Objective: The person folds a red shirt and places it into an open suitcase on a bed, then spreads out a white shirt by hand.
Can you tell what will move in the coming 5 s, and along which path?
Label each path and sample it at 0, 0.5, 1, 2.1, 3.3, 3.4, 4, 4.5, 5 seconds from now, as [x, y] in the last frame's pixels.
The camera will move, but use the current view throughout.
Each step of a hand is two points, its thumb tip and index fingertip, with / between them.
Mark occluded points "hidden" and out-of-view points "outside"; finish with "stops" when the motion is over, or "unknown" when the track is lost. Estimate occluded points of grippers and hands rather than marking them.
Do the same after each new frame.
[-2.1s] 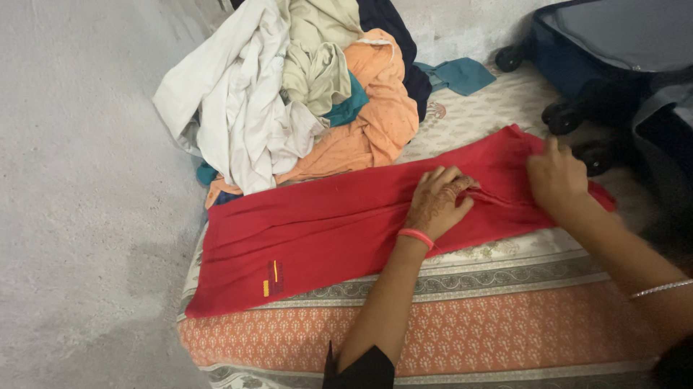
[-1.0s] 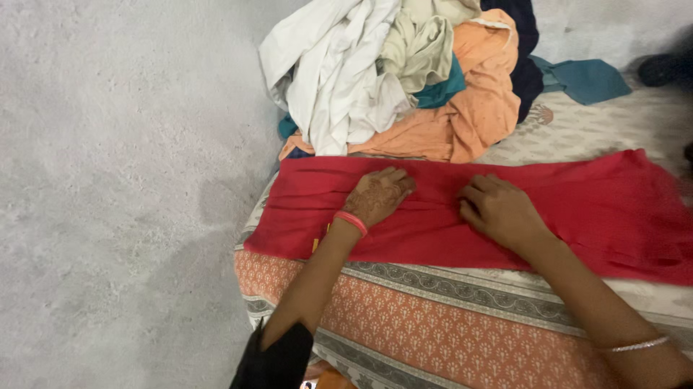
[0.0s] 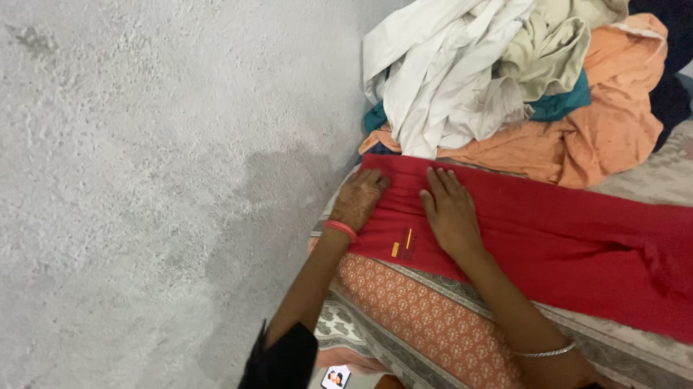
red shirt with smiley print: [536, 238] [530, 236] [549, 248] outside outside outside outside outside outside
left hand: [378, 187]/[386, 179] [376, 183]/[349, 175] [390, 168]/[387, 157] [661, 248]/[624, 206] [633, 240]/[594, 199] [621, 230]/[579, 196] [597, 214]/[587, 203] outside outside/[686, 198]
right hand: [425, 193]/[433, 170] [410, 205]/[419, 179] [418, 193]/[425, 176] outside outside outside outside/[673, 187] outside/[684, 190] outside

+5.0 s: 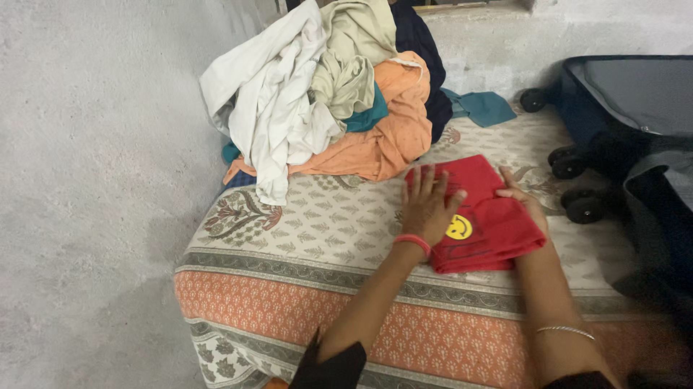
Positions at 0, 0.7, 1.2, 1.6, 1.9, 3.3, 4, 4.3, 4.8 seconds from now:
red shirt with smiley print: [476, 214] [463, 222] [473, 221] [470, 220] [473, 153] [454, 194] [452, 202] [452, 202] [444, 195]
left hand: [464, 193]/[442, 169] [471, 218]/[442, 188] [388, 185]/[379, 173] [442, 197]/[421, 192] [420, 174]/[434, 150] [400, 222]/[386, 220] [385, 215]/[371, 228] [393, 212]/[380, 219] [405, 189]/[401, 184]
right hand: [503, 195]/[498, 169] [470, 216]/[487, 191] [422, 186]/[449, 172] [437, 163]/[458, 141] [510, 124]/[523, 104] [504, 232]/[520, 229] [503, 224]/[527, 230] [513, 219]/[526, 224] [484, 192]/[489, 191]

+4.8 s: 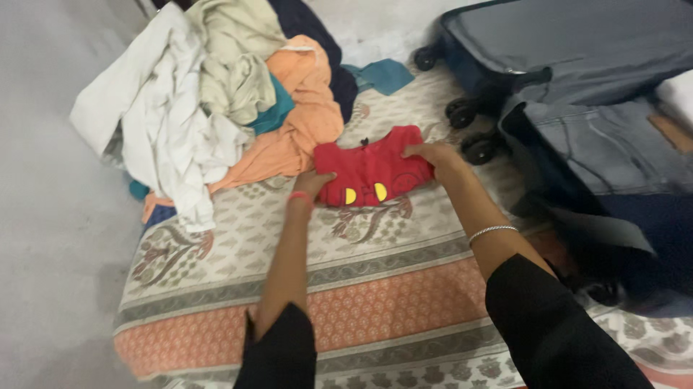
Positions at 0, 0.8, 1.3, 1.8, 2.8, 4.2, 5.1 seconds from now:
red shirt with smiley print: [372, 170] outside outside outside outside hidden hidden
white button-up shirt: [162, 121] [162, 121] hidden hidden hidden [167, 114] [267, 156]
left hand: [334, 175]/[330, 171] outside outside outside outside [221, 107]/[157, 57] [322, 195]/[305, 157]
right hand: [406, 157]/[411, 154] outside outside outside outside [245, 125]/[239, 121] [316, 126]/[317, 119]

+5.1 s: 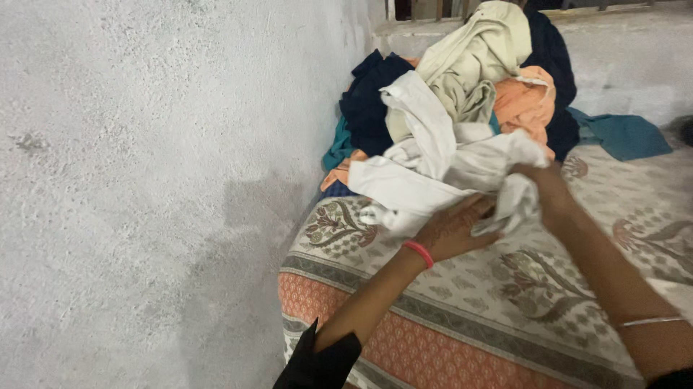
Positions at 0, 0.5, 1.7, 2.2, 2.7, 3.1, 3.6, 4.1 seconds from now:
white button-up shirt: [449, 173] [644, 201] [539, 182] [534, 207] [534, 227] outside [641, 220] [627, 220]
left hand: [493, 234]/[492, 191] [567, 270]/[528, 190] [552, 239]/[526, 204] [530, 255]/[531, 225] [509, 242]/[507, 245] [599, 208]/[600, 170] [506, 194]/[513, 176] [486, 191]/[482, 180]
right hand: [517, 165]/[518, 156] outside [610, 218]/[656, 205] [566, 236]/[553, 251] [614, 213]/[615, 205] outside [588, 185]/[590, 159] [669, 175]/[674, 170]

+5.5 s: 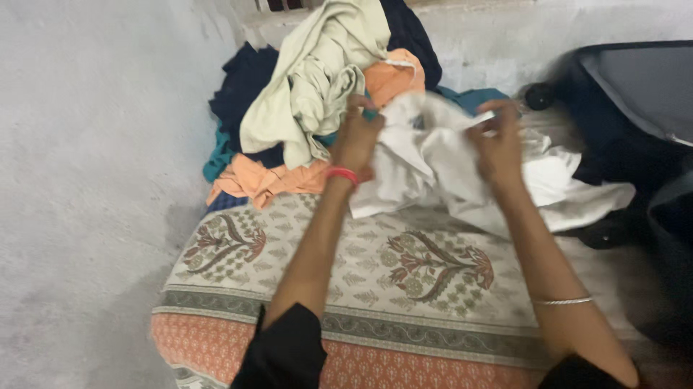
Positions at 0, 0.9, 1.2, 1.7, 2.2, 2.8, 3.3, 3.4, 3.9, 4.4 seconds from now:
white button-up shirt: [466, 168] [489, 170] [489, 180] [482, 178] [482, 179] [478, 178] [481, 181] [482, 179] [476, 175] [458, 172]
left hand: [377, 119]/[371, 108] [424, 133]/[419, 137] [430, 171]/[423, 160] [412, 161]/[416, 160] [411, 166]/[416, 164] [417, 168]/[413, 158] [416, 167]/[416, 163] [418, 167]/[417, 164] [406, 151]/[403, 150] [367, 130]/[363, 132]
right hand: [469, 133]/[481, 115] [431, 148]/[436, 139] [434, 169]/[441, 160] [435, 158]/[439, 153] [421, 163]/[422, 153] [427, 166]/[427, 159] [425, 170]/[423, 163] [428, 168]/[425, 163] [428, 159]/[425, 140] [406, 173]/[406, 155]

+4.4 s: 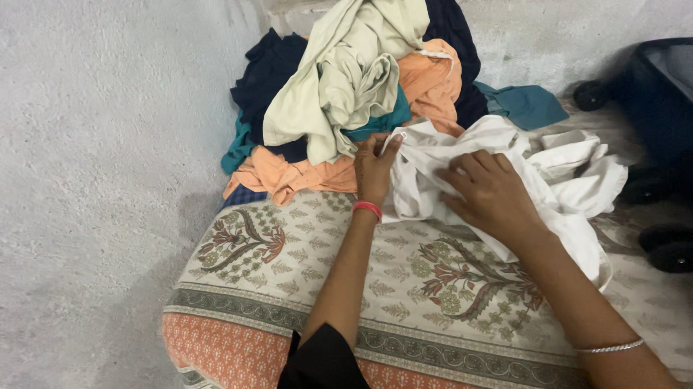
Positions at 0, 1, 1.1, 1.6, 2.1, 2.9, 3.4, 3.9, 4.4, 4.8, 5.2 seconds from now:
white button-up shirt: [504, 192] [497, 187] [497, 186] [497, 186] [496, 185] [494, 188] [487, 186] [489, 183] [489, 183] [488, 181] [493, 178]
left hand: [402, 140]/[396, 141] [441, 190]/[444, 170] [439, 189]/[444, 172] [442, 181]/[443, 163] [443, 182]/[440, 164] [436, 174]/[434, 159] [404, 158]/[391, 136] [464, 186]/[453, 187] [463, 182]/[455, 181] stops
right hand: [446, 192]/[447, 171] [462, 175]/[462, 170] [462, 176]/[461, 169] [456, 179]/[454, 173] [454, 180]/[455, 171] [457, 179]/[462, 169] [480, 173]/[481, 170] [475, 180]/[474, 176] [472, 182]/[477, 173] [468, 188]/[469, 176] [467, 190]/[474, 178]

